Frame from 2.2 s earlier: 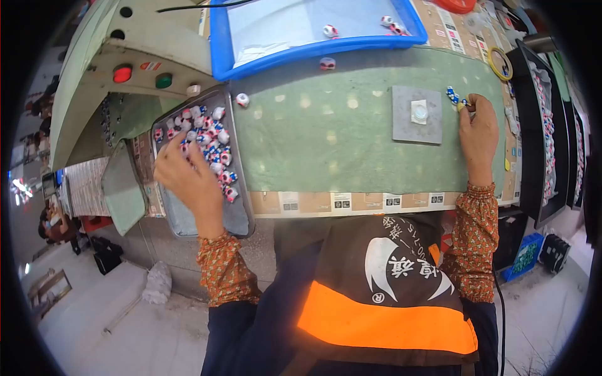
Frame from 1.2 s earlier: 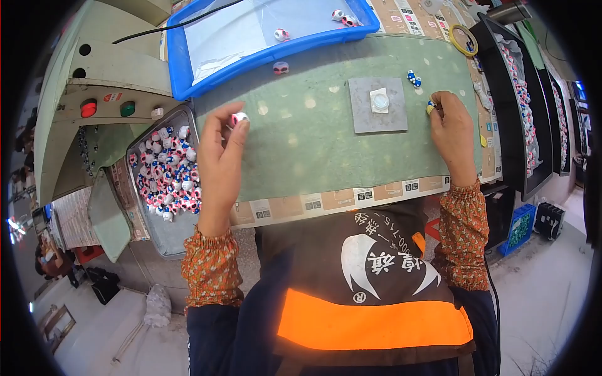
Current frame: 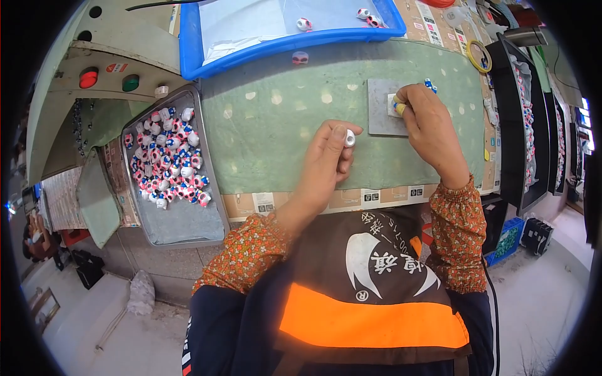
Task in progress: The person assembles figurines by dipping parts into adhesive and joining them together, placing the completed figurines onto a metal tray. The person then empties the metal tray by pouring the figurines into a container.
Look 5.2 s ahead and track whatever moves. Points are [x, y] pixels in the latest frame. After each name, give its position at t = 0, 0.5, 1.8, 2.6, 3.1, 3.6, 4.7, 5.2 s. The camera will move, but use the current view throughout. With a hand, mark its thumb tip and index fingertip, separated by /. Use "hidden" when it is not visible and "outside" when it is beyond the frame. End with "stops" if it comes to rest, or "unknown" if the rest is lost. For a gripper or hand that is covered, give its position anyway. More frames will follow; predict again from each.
white and pink figurine head: [300, 58] [300, 58] [300, 58] [300, 58] [304, 57] hidden [343, 136] [349, 146]
small blue figurine body: [395, 100] [386, 122] [356, 150] hidden hidden hidden hidden hidden
small blue figurine body: [433, 88] [433, 88] [433, 88] [433, 90] [442, 107] [430, 108] [390, 117] [357, 148]
left hand: [339, 126]/[359, 134] [333, 127]/[357, 132] [343, 141]/[351, 145] [158, 146]/[153, 143] [304, 63]/[294, 56] [332, 68]/[321, 57] [330, 127]/[354, 129] [338, 138]/[357, 142]
right hand: [408, 109]/[404, 99] [398, 126]/[396, 117] [358, 157]/[364, 149] [436, 98]/[436, 87] [440, 112]/[443, 102] [437, 115]/[437, 105] [400, 124]/[400, 116] [364, 154]/[368, 149]

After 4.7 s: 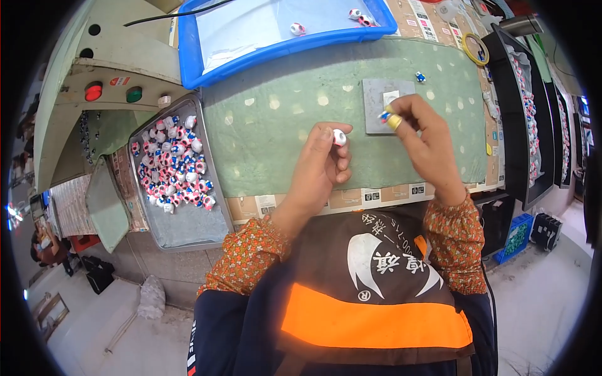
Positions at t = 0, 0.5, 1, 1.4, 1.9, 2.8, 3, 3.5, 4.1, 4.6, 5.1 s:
white and pink figurine head: [339, 137] [345, 146] [344, 152] [312, 137] hidden hidden hidden hidden hidden hidden hidden
white and pink figurine head: [297, 29] [297, 29] [297, 29] [297, 29] [297, 29] hidden hidden [304, 33] [335, 130] [341, 135] [344, 141]
small blue figurine body: [384, 116] [352, 148] [350, 153] [321, 136] hidden hidden hidden hidden hidden hidden hidden
small blue figurine body: [420, 77] [420, 77] [420, 77] [420, 77] [424, 86] [428, 101] [420, 99] [397, 102] [395, 104] [366, 134] [354, 143]
left hand: [325, 129]/[349, 130] [333, 139]/[353, 142] [334, 149]/[351, 150] [297, 128]/[322, 130] [161, 153]/[159, 150] [297, 31]/[284, 29] [304, 30]/[289, 26] [309, 28]/[316, 15] [326, 119]/[351, 116] [329, 130]/[353, 129] [330, 134]/[351, 132]
right hand: [394, 123]/[394, 114] [360, 154]/[363, 149] [355, 161]/[360, 157] [370, 141]/[377, 136] [430, 88]/[425, 77] [434, 107]/[434, 98] [428, 105]/[428, 97] [408, 106]/[405, 98] [407, 108]/[404, 99] [377, 137]/[376, 130] [363, 149]/[365, 143]

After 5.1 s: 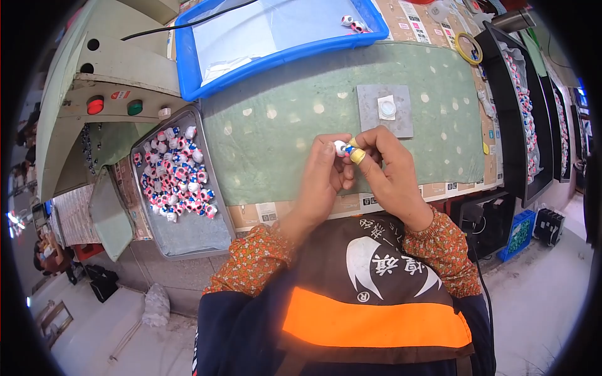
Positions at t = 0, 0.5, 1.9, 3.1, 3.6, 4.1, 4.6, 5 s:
handful of blue figurine bodies: hidden hidden hidden [101, 116] hidden hidden hidden [111, 134]
left hand: [326, 142]/[347, 139] [334, 147]/[349, 150] [162, 171]/[159, 162] [177, 160]/[166, 135] [139, 92]/[122, 83] [156, 70]/[146, 64] [142, 84]/[134, 76] [101, 126]/[106, 121]
right hand: [359, 155]/[360, 149] [356, 158]/[360, 157] [381, 164]/[387, 158] [378, 159]/[381, 160] [375, 157]/[378, 159] [377, 155]/[382, 158] [373, 155]/[377, 158] [373, 158]/[372, 155]

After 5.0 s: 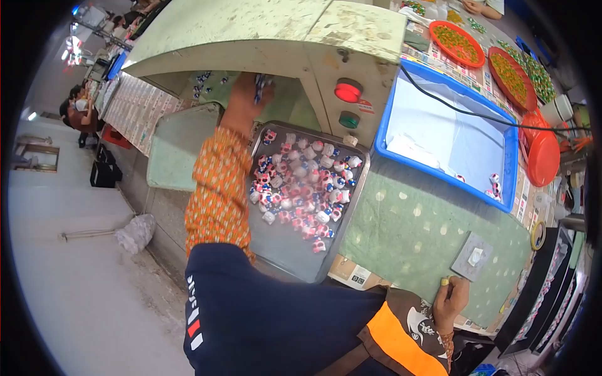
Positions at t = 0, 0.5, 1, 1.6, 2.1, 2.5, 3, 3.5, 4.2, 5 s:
handful of blue figurine bodies: [261, 87] [417, 242] [475, 258] [509, 267] stops
handful of figurine heads: [494, 186] [494, 186] [494, 186] [494, 186] [494, 187] [496, 184] [452, 228] stops
white and pink figurine head: [498, 200] [498, 200] [498, 200] [498, 200] [498, 200] [498, 200] [498, 200] [498, 200] [499, 198] [509, 169]
left hand: [260, 73]/[267, 72] [449, 222]/[440, 228] [502, 287]/[504, 284] [497, 177]/[501, 172] [493, 196]/[498, 191] [494, 193]/[500, 190] [449, 235]/[459, 233] [474, 169]/[478, 166] [500, 196]/[497, 190] [511, 170]/[506, 169]
right hand: [447, 282]/[450, 280] [454, 294]/[461, 294] [466, 318]/[473, 322] [460, 310]/[467, 311] [459, 309]/[467, 308] [459, 308]/[467, 308] [459, 308]/[467, 307] [458, 306]/[464, 307] stops

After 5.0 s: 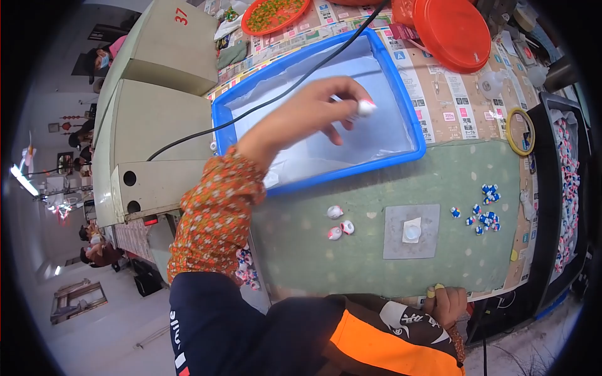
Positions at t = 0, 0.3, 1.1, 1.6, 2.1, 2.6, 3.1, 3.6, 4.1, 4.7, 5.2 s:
white and pink figurine head: [329, 164] [329, 164] [329, 164] [329, 164] [347, 237] [345, 243] [348, 262] [344, 261] [361, 261] [360, 260] [355, 262]
white and pink figurine head: [365, 108] [320, 202] [330, 242] stops
small blue figurine body: [455, 212] [455, 212] [455, 212] [452, 209] [452, 207] [449, 243] [439, 262] [443, 258] [417, 232] [414, 230] [367, 274]
left hand: [365, 110]/[368, 109] [310, 204]/[319, 197] [334, 256]/[337, 239] [300, 258]/[304, 248] [339, 261]/[338, 252] [340, 274]/[336, 257] [342, 281]/[355, 262] [328, 275]/[351, 271] [339, 268]/[364, 263] [338, 268]/[363, 264] [333, 266]/[357, 266]
right hand: [433, 290]/[438, 289] [433, 288]/[437, 287] [469, 258]/[472, 251] [459, 226]/[455, 217] [456, 218]/[454, 211] [448, 259]/[451, 250] [440, 274]/[440, 268] [443, 270]/[443, 262] [417, 246]/[420, 240] [414, 243]/[415, 241] [367, 287]/[367, 281]

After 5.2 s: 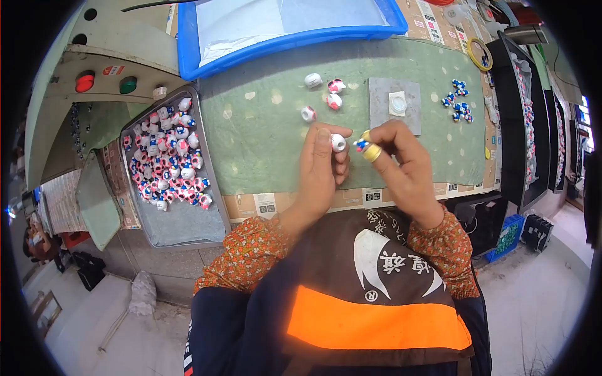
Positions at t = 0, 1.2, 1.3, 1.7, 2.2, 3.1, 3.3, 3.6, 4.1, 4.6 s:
white and pink figurine head: [338, 143] [339, 151] [339, 149] [286, 138] hidden hidden hidden hidden hidden hidden
white and pink figurine head: [309, 114] [309, 114] [309, 114] [309, 114] [309, 114] [328, 132] [328, 132] [325, 142] [325, 144] [331, 145]
small blue figurine body: [361, 145] [345, 153] [345, 152] [294, 138] hidden hidden hidden hidden hidden hidden
small blue figurine body: hidden hidden hidden [454, 104] [448, 103] [443, 123] [442, 129] [438, 129] stops
left hand: [323, 130]/[348, 136] [328, 144]/[339, 145] [328, 143]/[340, 145] [269, 123]/[295, 135] [155, 153]/[153, 152] [337, 143]/[330, 122] [333, 141]/[336, 120] [324, 139]/[337, 129] [323, 141]/[335, 131] [326, 142]/[342, 131]
right hand: [372, 149]/[370, 142] [347, 161]/[350, 155] [347, 158]/[351, 153] [393, 135]/[394, 122] [447, 107]/[450, 98] [448, 126]/[445, 121] [447, 131]/[443, 126] [442, 137]/[443, 128] [452, 147]/[454, 130] [440, 137]/[442, 123]

